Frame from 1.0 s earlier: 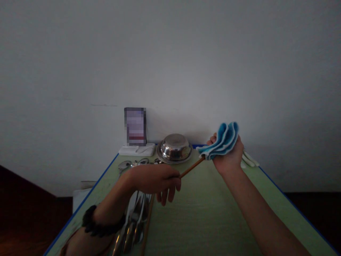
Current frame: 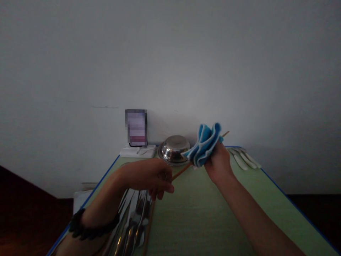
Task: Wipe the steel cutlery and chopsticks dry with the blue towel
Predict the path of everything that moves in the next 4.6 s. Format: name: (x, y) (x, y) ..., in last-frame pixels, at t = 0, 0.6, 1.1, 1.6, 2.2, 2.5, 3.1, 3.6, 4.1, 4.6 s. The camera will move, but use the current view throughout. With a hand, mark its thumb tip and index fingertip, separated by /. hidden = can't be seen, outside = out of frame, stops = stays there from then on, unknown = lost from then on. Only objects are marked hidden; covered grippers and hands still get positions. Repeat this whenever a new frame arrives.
blue towel: (205, 145) (205, 143) (215, 144) (205, 139) (207, 153) (211, 152) (217, 151) (211, 163) (198, 184) (211, 180)
wooden chopstick: (191, 164) (189, 161) (190, 167) (188, 165) (188, 165) (190, 168) (189, 166) (211, 160) (204, 167) (183, 155)
left hand: (175, 191)/(167, 195) (171, 181)/(175, 184) (170, 196)/(166, 198) (166, 194)/(162, 196) (178, 175)/(174, 185) (185, 180)/(178, 191) (177, 177)/(173, 189) (175, 160)/(175, 166) (185, 154)/(183, 154) (141, 147)/(140, 147)
right hand: (213, 134)/(209, 135) (214, 133)/(211, 132) (216, 136)/(216, 139) (220, 131)/(216, 132) (207, 147)/(210, 150) (209, 143)/(213, 150) (217, 139)/(218, 149) (204, 138)/(204, 149) (185, 164)/(180, 163) (198, 166)/(199, 169)

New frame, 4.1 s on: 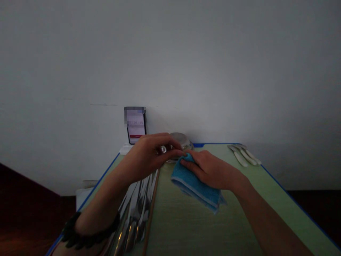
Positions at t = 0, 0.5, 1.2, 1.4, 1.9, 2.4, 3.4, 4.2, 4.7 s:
blue towel: (196, 183) (210, 178) (203, 191) (211, 187) (204, 190) (204, 191) (203, 190) (211, 185) (205, 189)
wooden chopstick: (202, 166) (182, 154) (205, 170) (194, 164) (205, 170) (206, 171) (202, 172) (194, 164) (203, 168)
left hand: (183, 153)/(180, 152) (137, 146)/(137, 145) (172, 165)/(164, 174) (155, 161)/(148, 172) (170, 166)/(161, 177) (170, 166)/(171, 170) (174, 168)/(167, 177) (153, 159)/(154, 164) (169, 165)/(164, 174)
right hand: (183, 163)/(178, 162) (196, 164)/(198, 168) (182, 174)/(188, 175) (188, 172)/(196, 174) (184, 174)/(191, 175) (180, 170)/(187, 173) (181, 174)/(189, 175) (189, 169)/(196, 171) (184, 172)/(192, 172)

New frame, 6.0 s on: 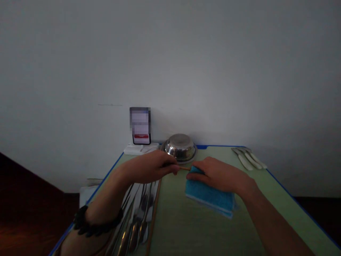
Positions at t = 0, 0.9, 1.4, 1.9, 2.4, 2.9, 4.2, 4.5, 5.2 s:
blue towel: (210, 194) (221, 189) (212, 192) (210, 191) (218, 188) (209, 191) (242, 145) (253, 144) (240, 145)
wooden chopstick: (209, 174) (200, 166) (208, 170) (207, 171) (191, 159) (199, 164) (213, 165) (210, 162) (191, 155)
left hand: (179, 167)/(175, 176) (162, 161)/(161, 168) (175, 165)/(172, 173) (177, 165)/(172, 174) (150, 148)/(151, 150) (175, 156)/(175, 154) (201, 189)/(201, 196) (196, 181)/(188, 190) (162, 168)/(155, 176)
right hand: (189, 176)/(195, 176) (199, 171)/(204, 175) (189, 173)/(195, 174) (189, 172)/(194, 173) (197, 167)/(204, 173) (190, 167)/(195, 173) (246, 127)/(245, 139) (252, 129)/(253, 139) (249, 128)/(242, 133)

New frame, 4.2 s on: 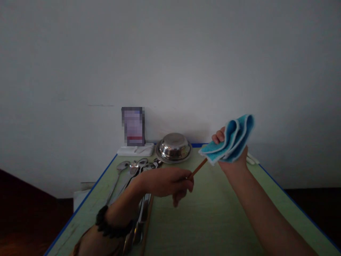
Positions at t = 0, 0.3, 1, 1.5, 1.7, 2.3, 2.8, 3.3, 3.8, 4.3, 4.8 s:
blue towel: (231, 141) (242, 139) (231, 140) (196, 182) (202, 159) (187, 138) (183, 137) (202, 135) (197, 140) (201, 141) (202, 141)
wooden chopstick: (205, 161) (202, 159) (183, 153) (184, 142) (191, 141) (185, 134) (186, 133) (189, 149) (185, 152) stops
left hand: (193, 186)/(193, 192) (188, 178)/(181, 188) (154, 167)/(147, 176) (175, 157)/(167, 169) (186, 157)/(178, 168) (175, 155)/(183, 159) (178, 147)/(180, 155) (175, 165)/(176, 172) (173, 162)/(173, 170) (171, 168)/(173, 175) (172, 165)/(169, 174)
right hand: (235, 122)/(234, 135) (241, 125)/(241, 135) (238, 124)/(232, 129) (207, 159)/(203, 164) (217, 141)/(207, 144) (202, 122)/(192, 128) (198, 120)/(184, 125) (212, 117)/(204, 125) (211, 123)/(201, 132) (213, 122)/(209, 132) (216, 125)/(208, 133)

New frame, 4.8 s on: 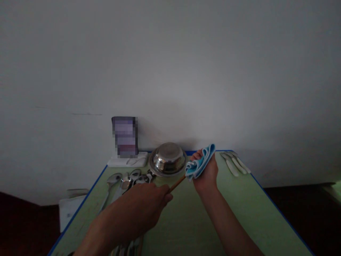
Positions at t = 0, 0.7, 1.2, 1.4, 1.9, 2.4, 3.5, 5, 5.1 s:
blue towel: (200, 164) (216, 158) (197, 165) (194, 167) (187, 179) (197, 187) (189, 196) (178, 229) (178, 229)
wooden chopstick: (182, 179) (186, 181) (182, 179) (182, 180) (190, 171) (173, 175) (176, 185) (171, 165) (185, 175)
left hand: (169, 196)/(166, 203) (171, 199)/(166, 210) (172, 192)/(168, 201) (176, 192)/(172, 199) (165, 163)/(169, 160) (130, 154)/(136, 156) (155, 186)/(158, 187) (135, 149)/(136, 152) (154, 158)/(155, 161)
right hand: (214, 146)/(206, 156) (222, 143)/(220, 153) (213, 148)/(202, 160) (211, 149)/(199, 161) (184, 165)/(181, 172) (188, 181)/(185, 183) (175, 195)/(179, 192) (215, 183)/(197, 172) (204, 187)/(193, 183)

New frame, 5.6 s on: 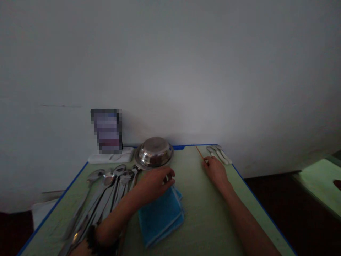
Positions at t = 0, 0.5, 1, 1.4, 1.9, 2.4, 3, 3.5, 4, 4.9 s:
blue towel: (161, 217) (162, 215) (160, 218) (162, 214) (164, 210) (160, 211) (160, 205) (160, 205) (170, 196) (170, 194)
wooden chopstick: (210, 167) (212, 166) (213, 167) (216, 167) (217, 167) (215, 171) stops
wooden chopstick: (123, 237) (123, 237) (123, 237) (123, 237) (123, 237) (123, 237) (123, 237) (121, 232) (113, 235) (93, 235)
left hand: (174, 181)/(174, 179) (171, 199)/(175, 187) (168, 198)/(172, 187) (168, 194)/(173, 185) (169, 190)/(174, 181) (131, 181)/(127, 184) (133, 184)/(132, 178) (139, 191)/(138, 185) (136, 189)/(131, 194) (125, 177)/(121, 185)
right hand: (204, 162)/(204, 161) (207, 156)/(208, 154) (206, 156)/(206, 153) (210, 156)/(210, 153) (210, 156)/(210, 154) (174, 184)/(171, 175) (166, 200)/(163, 183) (167, 199)/(164, 183) (175, 185)/(175, 179) (176, 180)/(177, 178)

